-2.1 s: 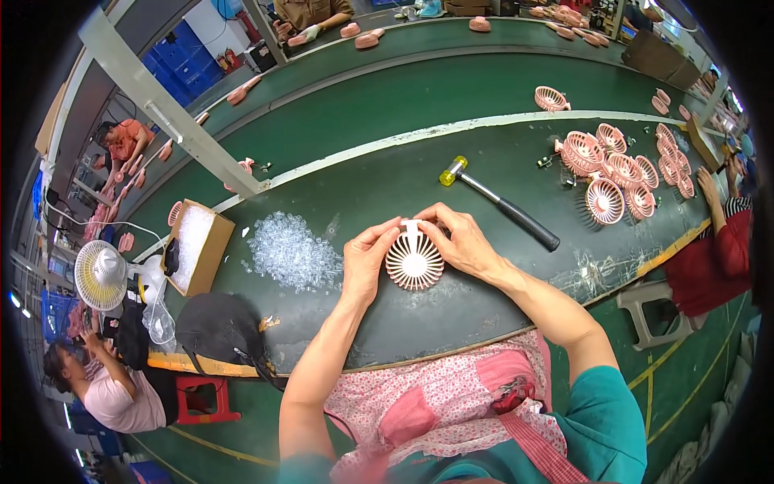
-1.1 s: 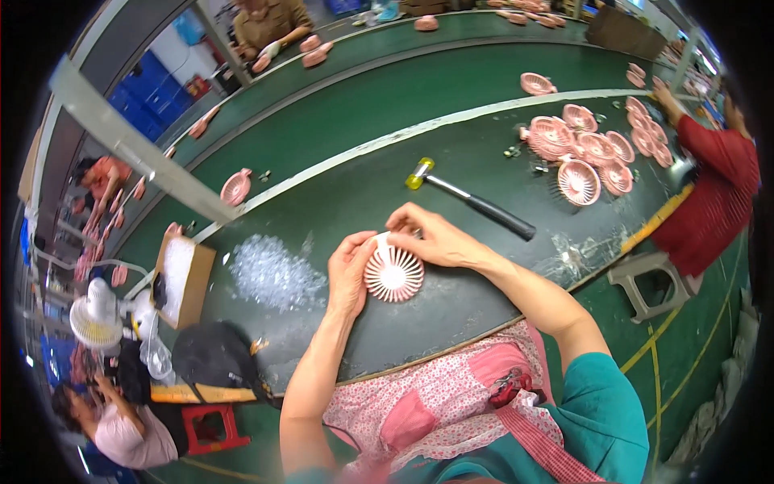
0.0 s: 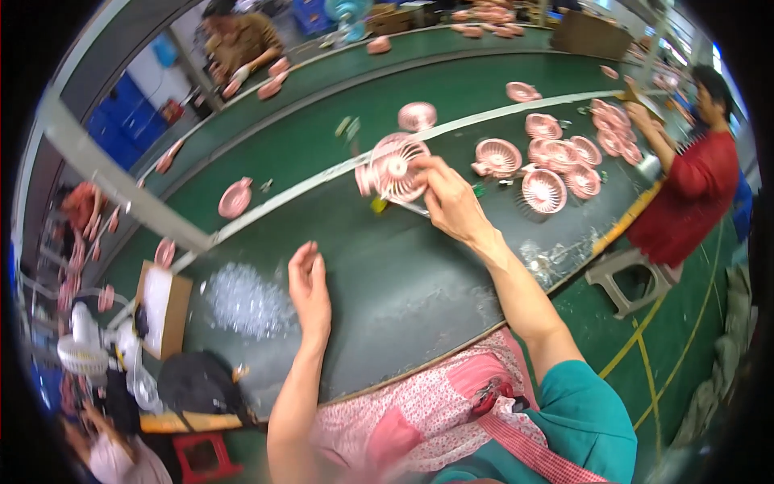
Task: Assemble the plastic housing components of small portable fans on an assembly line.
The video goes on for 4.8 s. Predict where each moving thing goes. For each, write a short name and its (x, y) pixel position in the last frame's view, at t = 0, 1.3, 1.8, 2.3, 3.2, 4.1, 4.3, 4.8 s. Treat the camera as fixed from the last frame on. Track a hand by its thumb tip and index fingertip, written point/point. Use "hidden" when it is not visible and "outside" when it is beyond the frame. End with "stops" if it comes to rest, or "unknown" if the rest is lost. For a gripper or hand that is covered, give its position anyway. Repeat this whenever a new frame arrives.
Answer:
yellow-headed mallet: (417, 209) (417, 209) (417, 209) (417, 209) (407, 247) (430, 214) stops
pink fan housing: (399, 167) (312, 261) (332, 261) (356, 267) (360, 283) (358, 287) (359, 290) (346, 294)
left hand: (317, 260)/(309, 246) (349, 274)/(347, 267) (354, 279)/(349, 274) (352, 271)/(334, 255) (381, 288)/(368, 271) (272, 282)/(271, 279) (276, 268)/(273, 262) (322, 263)/(326, 250)
right hand: (429, 189)/(422, 183) (363, 277)/(361, 273) (365, 266)/(358, 264) (366, 237)/(369, 234) (414, 249)/(406, 235) (369, 250)/(367, 245) (369, 251)/(368, 247) (351, 259)/(348, 249)

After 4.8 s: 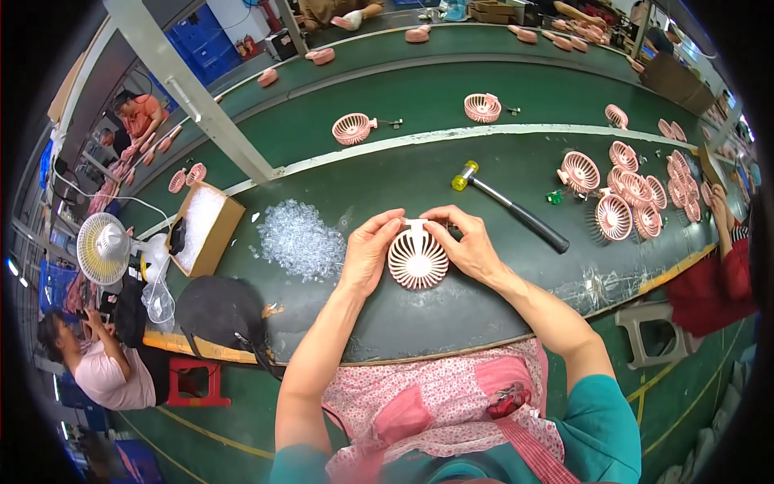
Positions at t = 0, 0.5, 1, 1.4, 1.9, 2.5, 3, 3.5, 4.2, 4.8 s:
pink fan housing: (417, 259) (423, 259) (425, 266) (427, 260) (370, 143) (364, 129) stops
pink fan housing: (352, 128) (352, 128) (352, 128) (352, 128) (352, 128) (389, 146) (370, 233) (362, 238) (372, 246) (420, 241)
left hand: (394, 223)/(401, 211) (406, 231)/(409, 220) (409, 234)/(409, 224) (412, 226)/(412, 220) (401, 212)/(393, 200) (428, 228)/(404, 193) (423, 241)/(433, 215) (430, 241)/(429, 232) (433, 238)/(429, 229) (454, 254)/(444, 228)
right hand: (427, 227)/(425, 217) (430, 225)/(428, 217) (434, 231)/(436, 222) (433, 225)/(435, 220) (389, 139)/(389, 124) (437, 150)/(437, 146) (450, 233)/(443, 206) (448, 236)/(445, 229) (446, 230)/(440, 230) (469, 209)/(471, 207)

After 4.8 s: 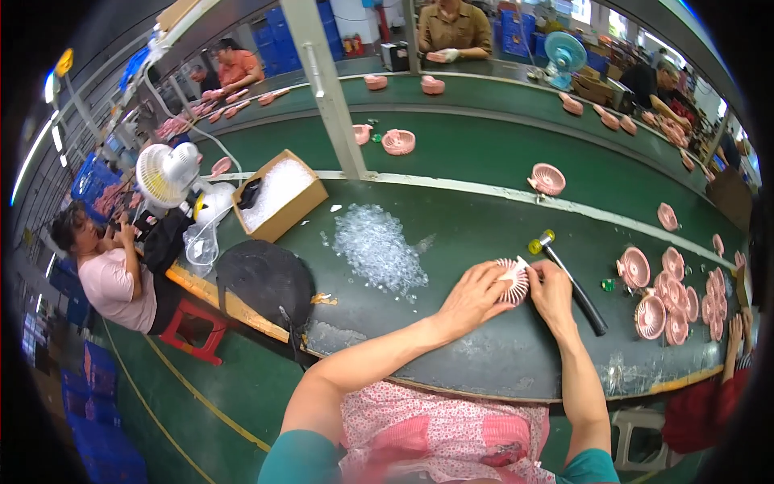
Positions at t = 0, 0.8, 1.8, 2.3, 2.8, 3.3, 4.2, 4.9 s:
yellow-headed mallet: (571, 281) (593, 269) (571, 269) stops
pink fan housing: (508, 281) (505, 279) (498, 282) (495, 297) (501, 301) (496, 300) (581, 187) (601, 178)
pink fan housing: (398, 142) (398, 142) (398, 142) (398, 142) (398, 142) (398, 142) (398, 142) (538, 163)
left hand: (508, 304)/(508, 278) (497, 307)/(503, 283) (417, 239)/(416, 234) (471, 260)/(478, 254) (478, 273)/(483, 264) (477, 269)/(482, 263) (489, 266)/(484, 245) (496, 265)/(493, 249)
right hand: (532, 267)/(533, 266) (583, 286)/(586, 265) (518, 265)/(518, 260) (499, 274)/(499, 264) (503, 276)/(503, 269) (504, 278)/(506, 272) (565, 184)/(570, 171) (540, 179)/(544, 175)

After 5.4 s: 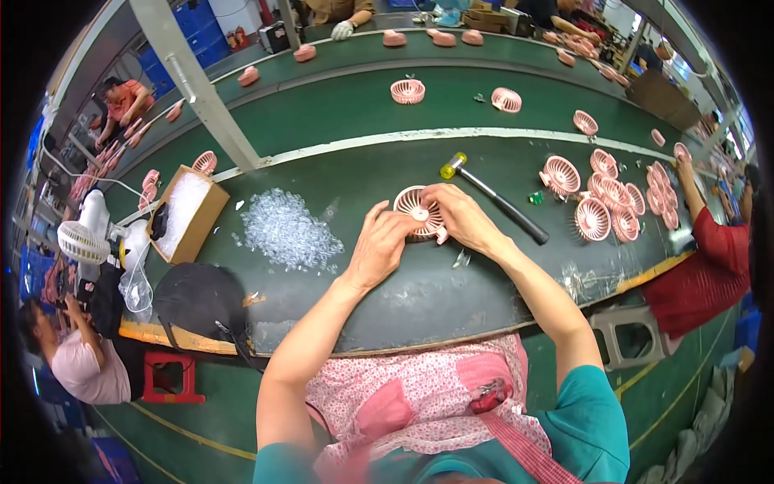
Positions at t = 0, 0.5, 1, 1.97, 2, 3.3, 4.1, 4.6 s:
yellow-headed mallet: (495, 197) (495, 197) (495, 197) (495, 197) (495, 197) (497, 199) (478, 193) (494, 206)
pink fan housing: (418, 212) (397, 211) (374, 213) (392, 207) (394, 207) (429, 235) (422, 239) (420, 240)
left hand: (403, 231)/(417, 220) (414, 239)/(417, 230) (414, 232)/(412, 223) (408, 232)/(407, 227) (409, 233)/(407, 228) (428, 256)/(426, 233) (373, 217)/(370, 208) (314, 216)/(313, 214)
right hand: (437, 208)/(428, 201) (432, 208)/(424, 202) (429, 228)/(431, 228) (428, 230)/(431, 225) (427, 230)/(427, 225) (495, 210)/(496, 189) (477, 196)/(472, 181) (432, 213)/(431, 208)

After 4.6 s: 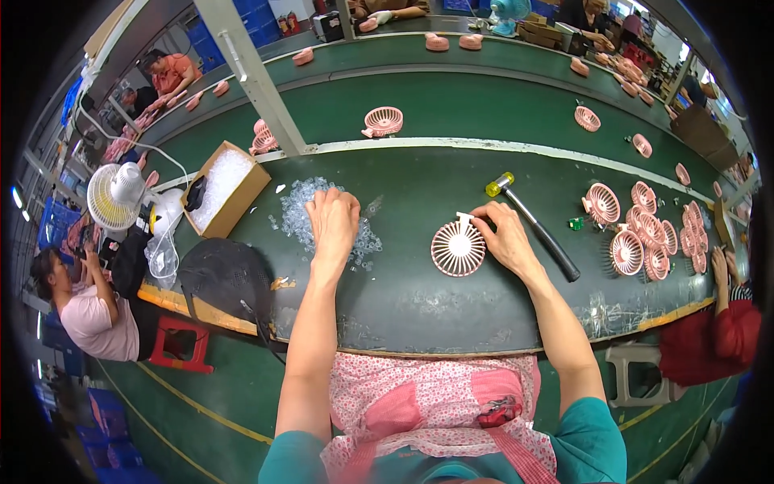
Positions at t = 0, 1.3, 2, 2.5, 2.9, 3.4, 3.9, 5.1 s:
pink fan housing: (458, 247) (446, 260) (441, 258) (446, 217) (410, 153) stops
pink fan housing: (383, 121) (383, 121) (383, 121) (383, 121) (383, 121) (489, 114) (481, 121) (445, 211)
left hand: (355, 209)/(354, 206) (433, 227)/(433, 221) (431, 224)/(433, 219) (422, 208)/(419, 197) (430, 213)/(422, 198) (439, 221)/(433, 202) (441, 231)/(438, 205) (445, 241)/(448, 233)
right hand: (473, 222)/(473, 217) (457, 228)/(457, 221) (463, 229)/(467, 225) (458, 189)/(458, 187) (454, 131)/(459, 120) (491, 136)/(491, 129) (482, 150)/(481, 146) (464, 242)/(462, 233)

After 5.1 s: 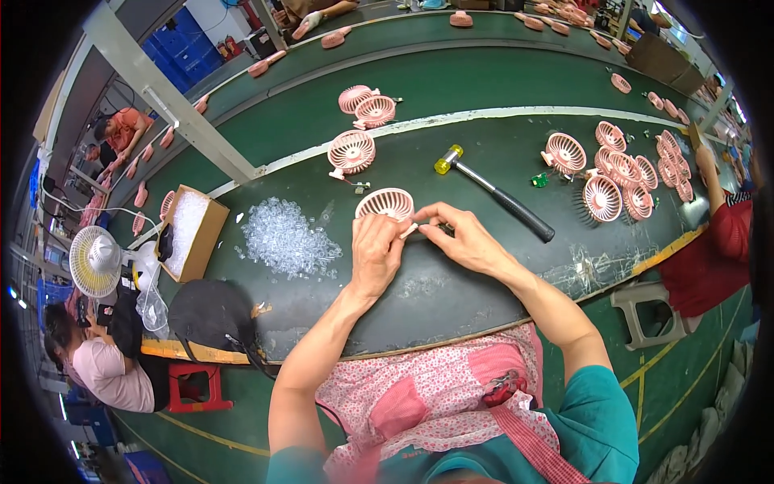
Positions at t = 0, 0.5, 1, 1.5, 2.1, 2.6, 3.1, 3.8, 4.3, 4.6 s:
yellow-headed mallet: (496, 191) (496, 191) (496, 191) (497, 188) (490, 184) (515, 189) stops
pink fan housing: (352, 151) (352, 151) (352, 151) (352, 151) (352, 151) (352, 151) (352, 151) (352, 151) (351, 162) (349, 115)
pink fan housing: (385, 208) (390, 250) (422, 226) (425, 231) (423, 238) (418, 242) (402, 255) (402, 255) (343, 135) (343, 135)
left hand: (405, 234)/(405, 225) (424, 240)/(421, 234) (430, 251)/(421, 224) (431, 255)/(425, 228) (373, 218)/(369, 205) (335, 210)/(330, 208) (373, 214)/(381, 210) (375, 211)/(386, 207) (348, 211)/(354, 209) (354, 210)/(359, 209)
right hand: (423, 230)/(420, 221) (432, 233)/(433, 231) (437, 204)/(439, 198) (496, 195)/(494, 180) (482, 190)/(480, 174) (430, 208)/(430, 204) (410, 224)/(409, 213) (410, 213)/(409, 208) (369, 196)/(359, 187) (383, 149)/(379, 133)

